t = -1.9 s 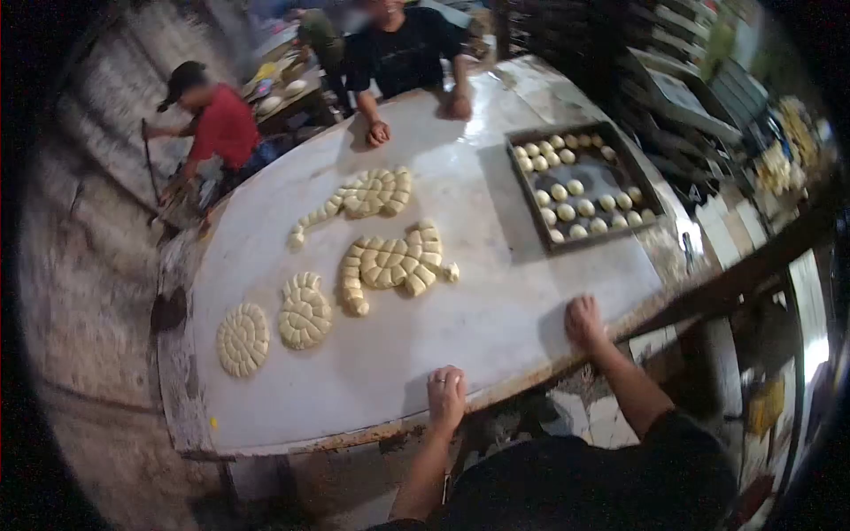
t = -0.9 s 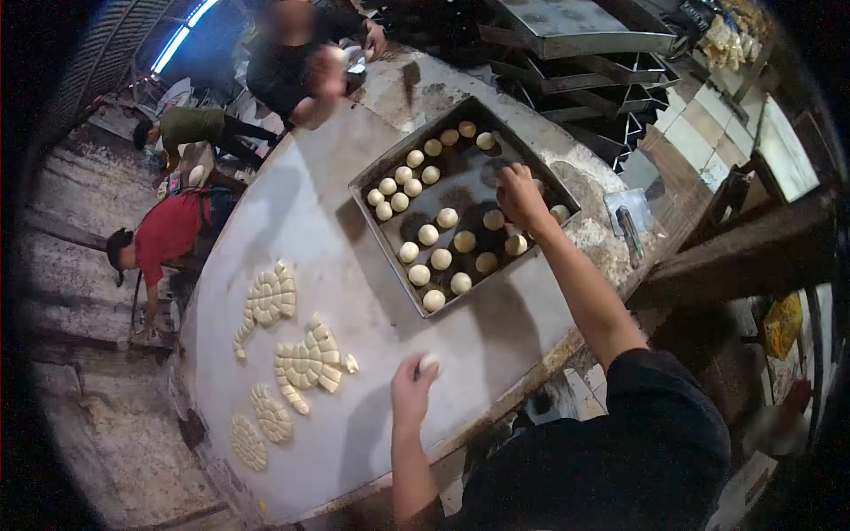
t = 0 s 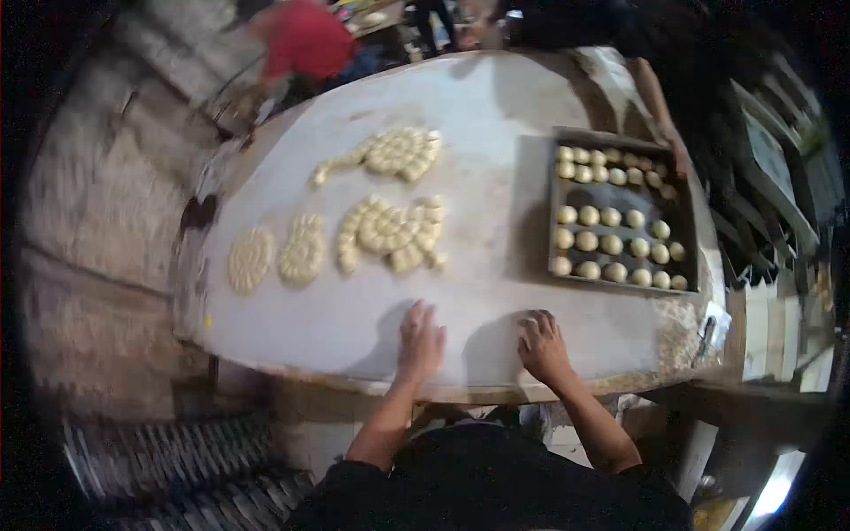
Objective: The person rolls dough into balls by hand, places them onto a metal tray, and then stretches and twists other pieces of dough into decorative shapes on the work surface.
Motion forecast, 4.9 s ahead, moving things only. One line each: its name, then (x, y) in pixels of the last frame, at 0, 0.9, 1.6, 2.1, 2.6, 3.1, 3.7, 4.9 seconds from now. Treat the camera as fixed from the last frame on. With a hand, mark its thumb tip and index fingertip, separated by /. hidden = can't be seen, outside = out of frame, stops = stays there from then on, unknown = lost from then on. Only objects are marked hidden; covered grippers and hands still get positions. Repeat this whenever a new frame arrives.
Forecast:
round dough ball: hidden (315, 214) (367, 225) (547, 365) (489, 383) (372, 407) (491, 365) (497, 334)
round dough ball: hidden hidden hidden hidden hidden (369, 403) (375, 355) (363, 358)
left hand: (443, 332)/(432, 307) (302, 332)/(286, 320) (306, 334)/(288, 323) (527, 364)/(527, 355) (480, 377)/(481, 382) (367, 393)/(376, 401) (390, 353)/(382, 350) (377, 351)/(373, 349)
right hand: (522, 344)/(523, 324) (312, 222)/(313, 209) (355, 223)/(368, 223) (543, 368)/(539, 358) (478, 378)/(473, 359) (368, 406)/(379, 399) (477, 363)/(479, 348) (484, 351)/(480, 335)

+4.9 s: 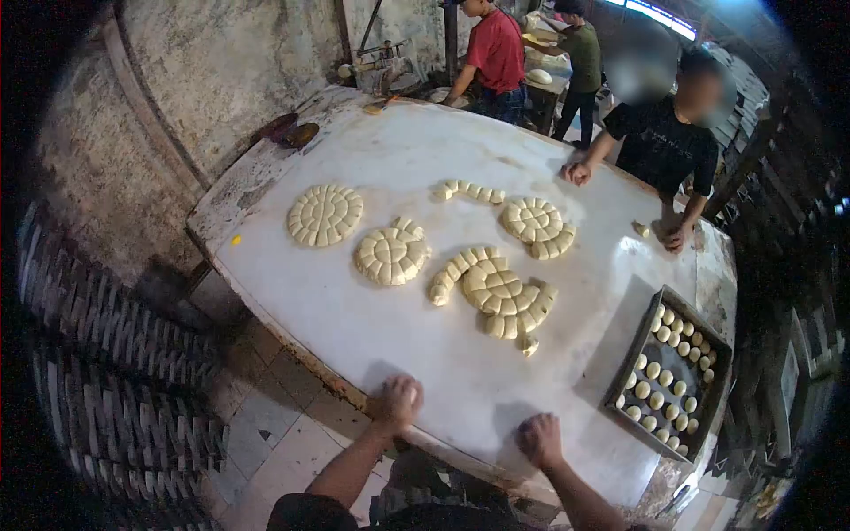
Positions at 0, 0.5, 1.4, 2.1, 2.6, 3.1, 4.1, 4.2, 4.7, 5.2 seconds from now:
round dough ball: (537, 431) (533, 442) (498, 443) (506, 445) (506, 445) (506, 445) (509, 442) (491, 444) (312, 415) (363, 395)
round dough ball: (402, 392) (398, 383) (384, 391) (355, 469) (384, 402) (398, 435) (461, 408) stops
small dough scrap: (529, 346) (529, 346) (529, 346) (498, 342) (372, 407) (374, 451) (520, 450) (502, 448) (468, 383) (517, 381)
left hand: (420, 392)/(419, 389) (409, 382)/(405, 378) (392, 394)/(393, 390) (355, 451)/(360, 452) (378, 402)/(381, 403) (401, 416)/(402, 424) (512, 439)/(502, 441) (496, 438)/(484, 441) (319, 404)/(326, 401) (368, 392)/(376, 379)
right hand: (517, 440)/(523, 426) (517, 443)/(523, 436) (486, 440)/(494, 434) (498, 342)/(498, 343) (362, 419)/(363, 390) (369, 455)/(374, 458) (506, 458)/(520, 438) (492, 449)/(500, 437) (458, 383)/(470, 373) (441, 413)/(457, 400)

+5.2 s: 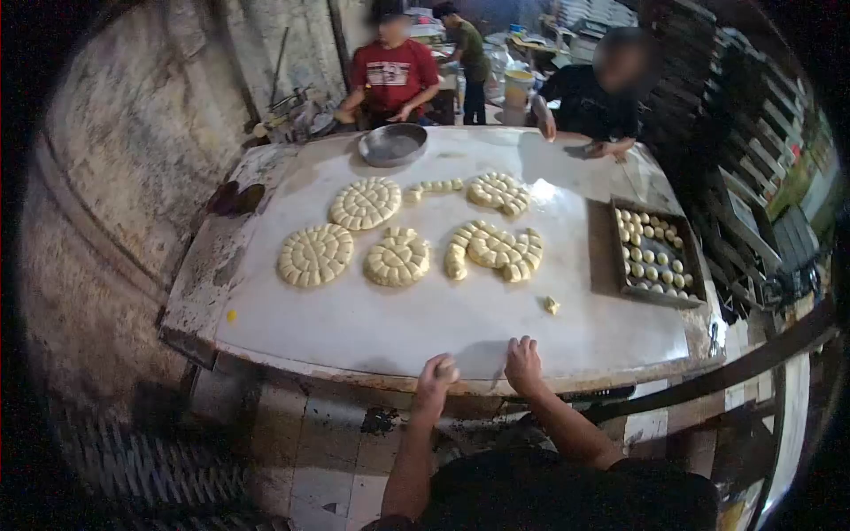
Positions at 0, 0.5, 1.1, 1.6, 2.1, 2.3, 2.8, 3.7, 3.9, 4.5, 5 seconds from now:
round dough ball: (449, 373) (490, 326) (507, 322) (509, 321) (505, 371) (497, 372) (560, 384) (667, 277) stops
round dough ball: (522, 353) (629, 341) (614, 319) (613, 325) (603, 345) (615, 360) (707, 275) (688, 281) stops
left hand: (452, 368)/(449, 358) (513, 322)/(507, 316) (527, 312)/(522, 315) (529, 315)/(528, 314) (520, 372)/(522, 363) (514, 372)/(513, 362) (583, 367)/(578, 369) (676, 307)/(668, 293) (615, 344)/(602, 333) (507, 360)/(499, 335) (505, 361)/(500, 336)
right hand: (509, 361)/(515, 344) (613, 333)/(621, 326) (606, 319)/(610, 313) (609, 320)/(613, 316) (599, 341)/(604, 337) (609, 357)/(620, 346) (717, 276)/(719, 267) (677, 271)/(677, 261) (621, 321)/(624, 313) (560, 341)/(571, 319) (561, 343)/(572, 325)

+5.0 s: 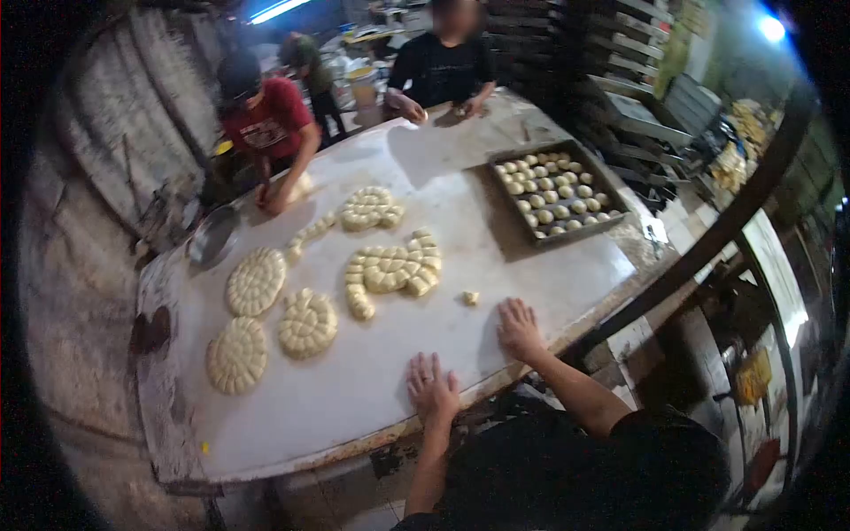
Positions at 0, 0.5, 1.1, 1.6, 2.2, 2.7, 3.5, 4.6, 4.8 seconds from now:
empty rectangular metal tray: (640, 110) (640, 110) (645, 108) (642, 125) (563, 181) (574, 211) stops
round dough ball: hidden hidden hidden hidden hidden hidden hidden (338, 251) (425, 220)
left hand: (452, 375)/(434, 355) (449, 370)/(439, 353) (506, 355)/(478, 348) (503, 361)/(480, 349) (445, 371)/(435, 358) (415, 391)/(405, 381) (427, 384)/(410, 375) (326, 404)/(312, 395) (324, 404)/(310, 396)
right hand: (500, 328)/(502, 305) (567, 285)/(563, 272) (630, 125)/(640, 120) (652, 145)/(658, 153) (612, 226)/(615, 219) (555, 255)/(562, 240) (573, 295)/(578, 280) (323, 253)/(334, 250) (418, 195)/(419, 204)

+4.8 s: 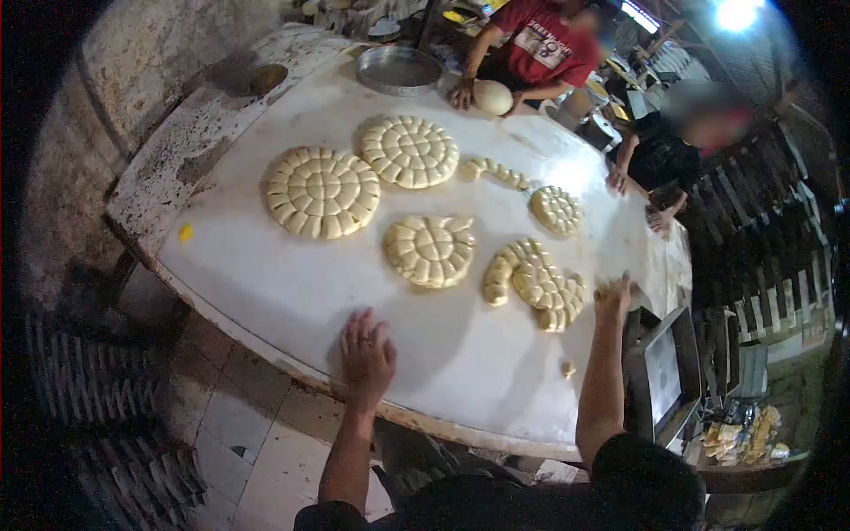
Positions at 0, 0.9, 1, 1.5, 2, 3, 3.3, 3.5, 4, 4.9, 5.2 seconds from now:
small dough scrap: (567, 369) (567, 369) (567, 369) (567, 369) (567, 369) (567, 369) (567, 369) (569, 367) (437, 428) (584, 450) (599, 427)
round dough ball: (610, 288) (575, 447) (556, 441) (550, 407) (489, 409) (529, 420) (559, 386) (569, 379) (565, 393) (565, 393) (575, 415)
round dough ball: hidden (564, 442) (553, 442) (405, 391) (442, 394) (488, 396) (489, 360) (490, 400) (413, 423) (511, 408) (511, 408)
left hand: (385, 342)/(381, 323) (579, 438)/(566, 431) (571, 436)/(554, 431) (422, 376)/(412, 381) (458, 399)/(457, 385) (499, 395)/(500, 391) (503, 358)/(498, 355) (502, 402)/(499, 397) (419, 407)/(424, 411) (562, 410)/(573, 391) (589, 411)/(587, 410)
right hand: (627, 268)/(618, 273) (596, 461)/(596, 441) (564, 454)/(560, 439) (545, 410)/(548, 395) (477, 413)/(483, 399) (530, 430)/(532, 414) (559, 386)/(567, 380) (569, 372)/(580, 367) (446, 431)/(450, 419) (589, 455)/(584, 449) (603, 430)/(609, 419)

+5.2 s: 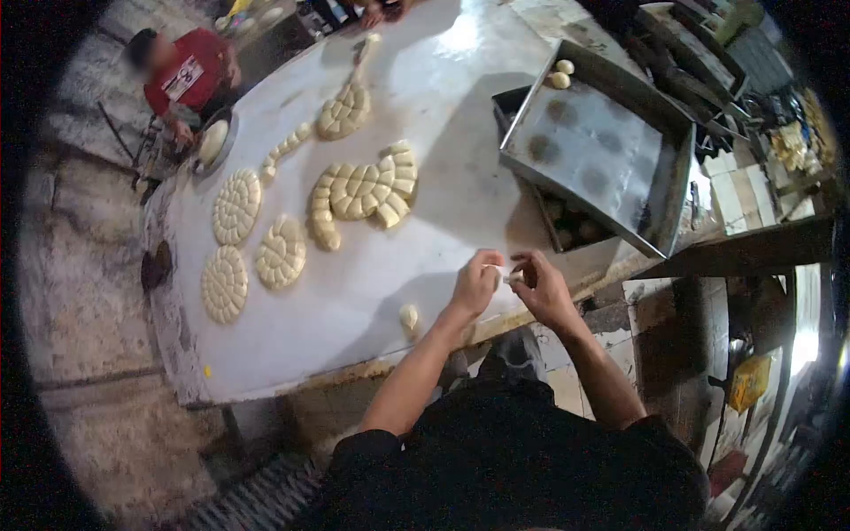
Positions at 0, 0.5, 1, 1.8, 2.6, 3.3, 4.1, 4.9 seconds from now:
small dough scrap: (514, 277) (397, 391) (424, 244) stops
round dough ball: (493, 275) (393, 333) (322, 370) (353, 295) (383, 335) (375, 349) (544, 304) (637, 226)
round dough ball: (409, 316) (409, 316) (414, 313) (479, 264) (507, 290) (484, 312) (664, 216) hidden
left hand: (493, 264)/(497, 262) (391, 326)/(393, 334) (310, 364)/(312, 355) (364, 286)/(358, 285) (387, 327)/(384, 325) (380, 355)/(375, 348) (561, 310)/(557, 297) (617, 250)/(617, 216)
right hand: (514, 282)/(518, 262) (393, 401)/(397, 395) (400, 312)/(413, 293) (470, 267)/(471, 254) (495, 301)/(491, 288) (478, 302)/(483, 295) (656, 227)/(653, 221) (650, 242)/(651, 230)

